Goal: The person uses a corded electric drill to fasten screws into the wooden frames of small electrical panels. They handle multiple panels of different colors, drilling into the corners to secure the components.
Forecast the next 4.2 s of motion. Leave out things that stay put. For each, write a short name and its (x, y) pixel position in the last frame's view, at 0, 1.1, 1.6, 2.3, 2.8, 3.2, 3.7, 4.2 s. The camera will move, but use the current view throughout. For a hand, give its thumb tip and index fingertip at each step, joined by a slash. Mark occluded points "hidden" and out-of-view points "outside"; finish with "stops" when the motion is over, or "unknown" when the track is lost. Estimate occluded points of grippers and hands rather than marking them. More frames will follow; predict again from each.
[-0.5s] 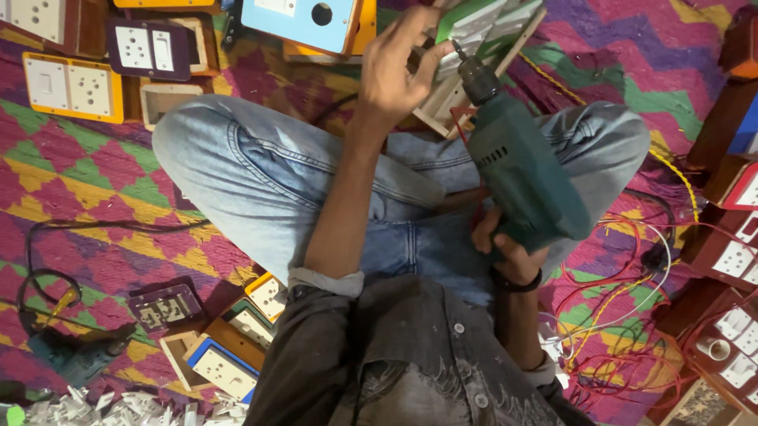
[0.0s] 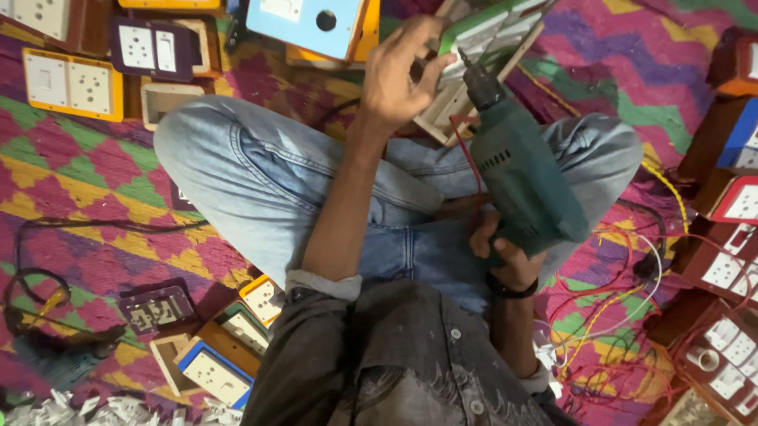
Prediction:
teal corded electric drill: (519, 169) (557, 164) (546, 171) (531, 170) (544, 162) (549, 164) (555, 170) (533, 172)
green switch panel with white sockets: (491, 32) (482, 36) (480, 46) (478, 40) (469, 50) (472, 49) stops
left hand: (451, 55)/(442, 26) (464, 61)/(467, 3) (461, 71)/(467, 16) (456, 69)/(453, 5) (478, 46)/(480, 7) (484, 5)/(491, 6) (490, 11)/(482, 24) (486, 16)/(481, 22)
right hand: (499, 243)/(493, 218) (535, 238)/(520, 222) (531, 242)/(521, 207) (511, 229)/(507, 211) (524, 222)/(513, 200) (525, 228)/(515, 209) (531, 235)/(525, 204) (508, 224)/(514, 198)

